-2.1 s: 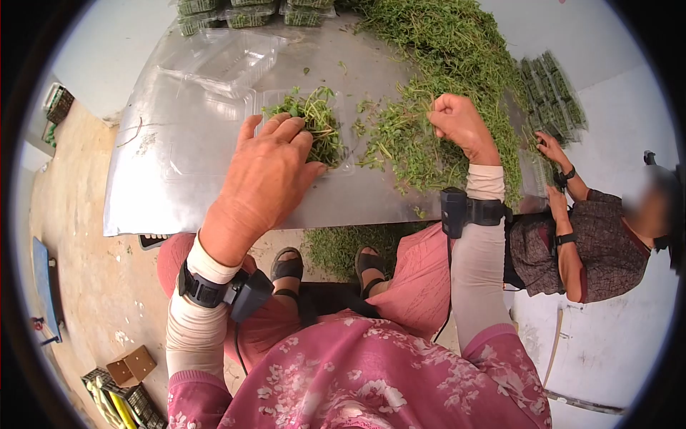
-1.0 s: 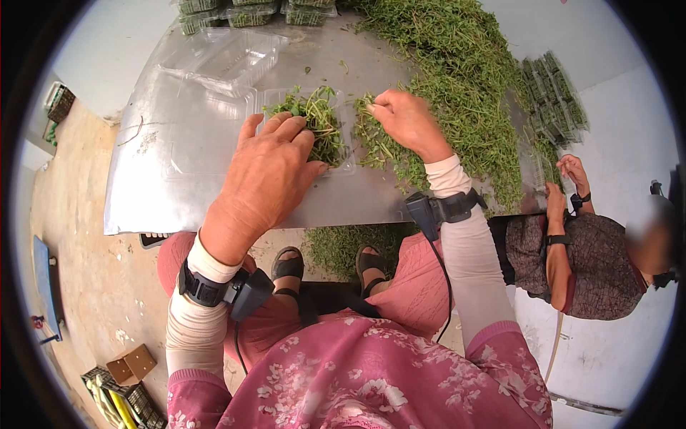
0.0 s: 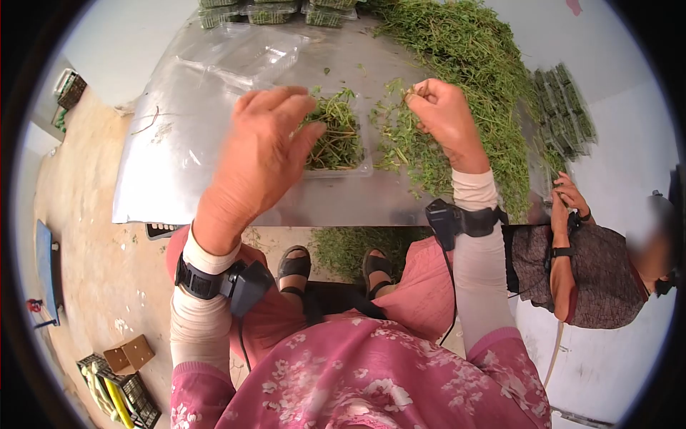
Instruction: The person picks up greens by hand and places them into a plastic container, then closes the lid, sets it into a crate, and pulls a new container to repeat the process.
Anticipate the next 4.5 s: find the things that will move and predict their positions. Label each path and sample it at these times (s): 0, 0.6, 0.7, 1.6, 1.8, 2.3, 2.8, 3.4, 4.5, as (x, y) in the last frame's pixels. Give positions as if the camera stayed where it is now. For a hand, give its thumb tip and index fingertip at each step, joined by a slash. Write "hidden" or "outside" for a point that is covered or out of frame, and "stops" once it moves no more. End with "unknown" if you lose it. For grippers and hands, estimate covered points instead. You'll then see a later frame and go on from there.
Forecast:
small sprig of greens: (405, 94) (365, 115) (367, 118) hidden hidden hidden hidden hidden hidden
left hand: (314, 128)/(311, 107) (286, 116)/(286, 105) (291, 119)/(291, 109) (311, 156)/(346, 129) (312, 159)/(343, 138) (324, 150)/(354, 119) (366, 187)/(361, 132) (354, 189)/(356, 149) (298, 217)/(294, 203)
right hand: (407, 97)/(411, 105) (366, 110)/(363, 104) (371, 114)/(366, 106) (420, 97)/(419, 93) (446, 102)/(448, 98) (438, 119)/(443, 121) (448, 106)/(453, 113) (435, 116)/(436, 118) (360, 113)/(359, 119)

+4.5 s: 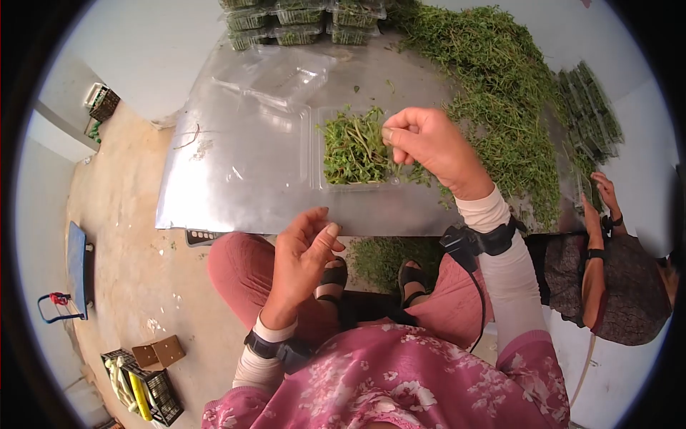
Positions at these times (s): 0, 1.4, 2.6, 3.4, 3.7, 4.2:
clear plastic clamshell container with greens: (352, 148) (359, 146) (356, 177) (372, 204) (366, 186) (365, 187)
left hand: (332, 226)/(329, 213) (350, 202)/(345, 168) (339, 118)/(332, 121) (351, 149)/(345, 163) (334, 134)/(330, 151) (330, 142)/(319, 162)
right hand: (387, 130)/(386, 135) (407, 115)/(404, 113) (394, 151)/(389, 160) (396, 161)/(394, 167) (405, 146)/(403, 156) (402, 147)/(409, 163)

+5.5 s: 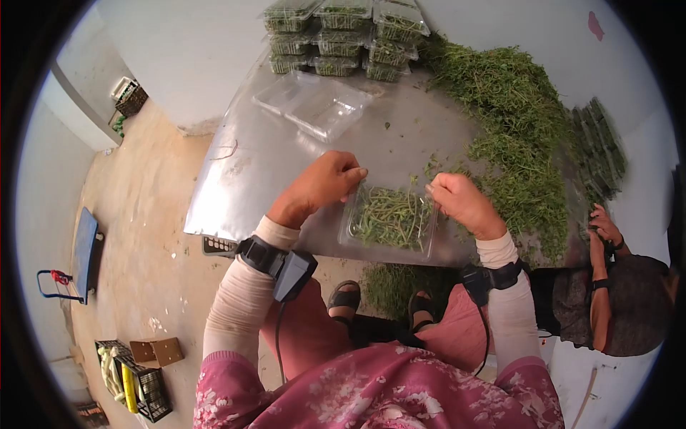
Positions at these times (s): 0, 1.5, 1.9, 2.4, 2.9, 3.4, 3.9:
clear plastic clamshell container with greens: (389, 219) (389, 227) (386, 199) (371, 171) (283, 190) (180, 274) (251, 274)
left hand: (365, 172)/(356, 185) (367, 178)/(358, 189) (345, 139)/(346, 149) (373, 208)/(346, 172) (282, 221)/(265, 181) (180, 275)/(187, 273) (244, 269)/(252, 273)
right hand: (427, 186)/(436, 201) (433, 202)/(428, 203) (437, 187)/(432, 187) (430, 181)/(425, 180) (425, 188)/(419, 179) (374, 229)/(373, 227) (371, 232)/(370, 229)

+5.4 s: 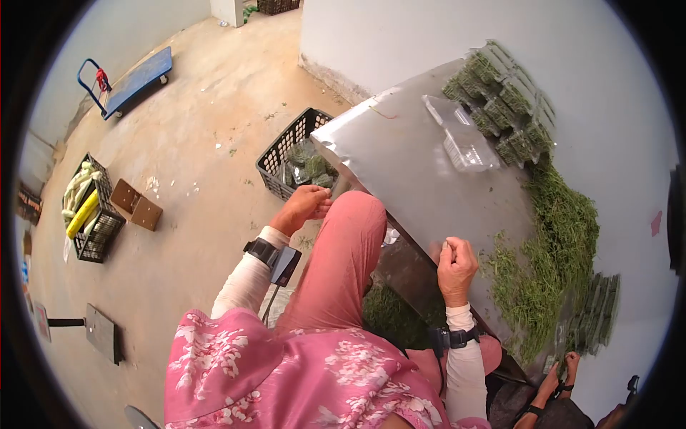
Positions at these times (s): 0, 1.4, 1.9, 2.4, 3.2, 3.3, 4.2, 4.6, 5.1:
empty clear plastic clamshell container: (459, 134) (461, 135) (452, 166) (451, 169) stops
left hand: (328, 190)/(330, 195) (465, 176)/(467, 170) (469, 226)/(468, 210) (468, 234)/(464, 217) (468, 230)/(463, 223) (469, 229)/(464, 224) (468, 220)/(467, 218) stops
right hand: (448, 244)/(449, 241) (453, 253)/(457, 250) (454, 252)/(458, 250) (454, 250)/(457, 248) (454, 251)/(457, 249) (455, 251)/(458, 248) (469, 242)/(488, 229) (468, 245)/(485, 229) (465, 247)/(475, 231)

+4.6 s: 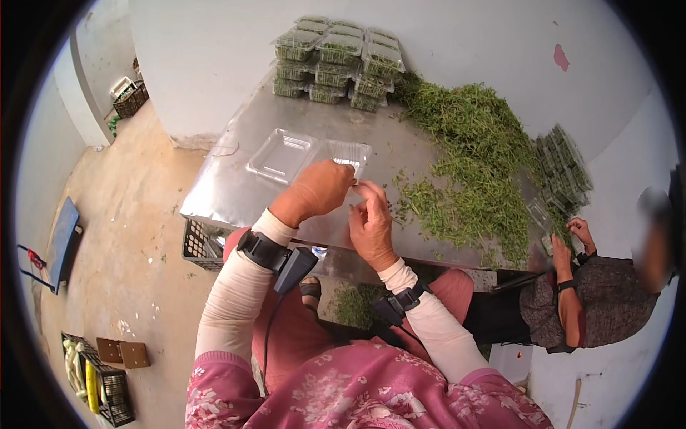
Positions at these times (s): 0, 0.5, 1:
empty clear plastic clamshell container: (310, 161) (309, 159) (325, 147)
empty clear plastic clamshell container: (310, 164) (308, 164) (313, 190)
left hand: (345, 185)/(339, 184) (344, 187)/(337, 186) (330, 147)/(325, 148)

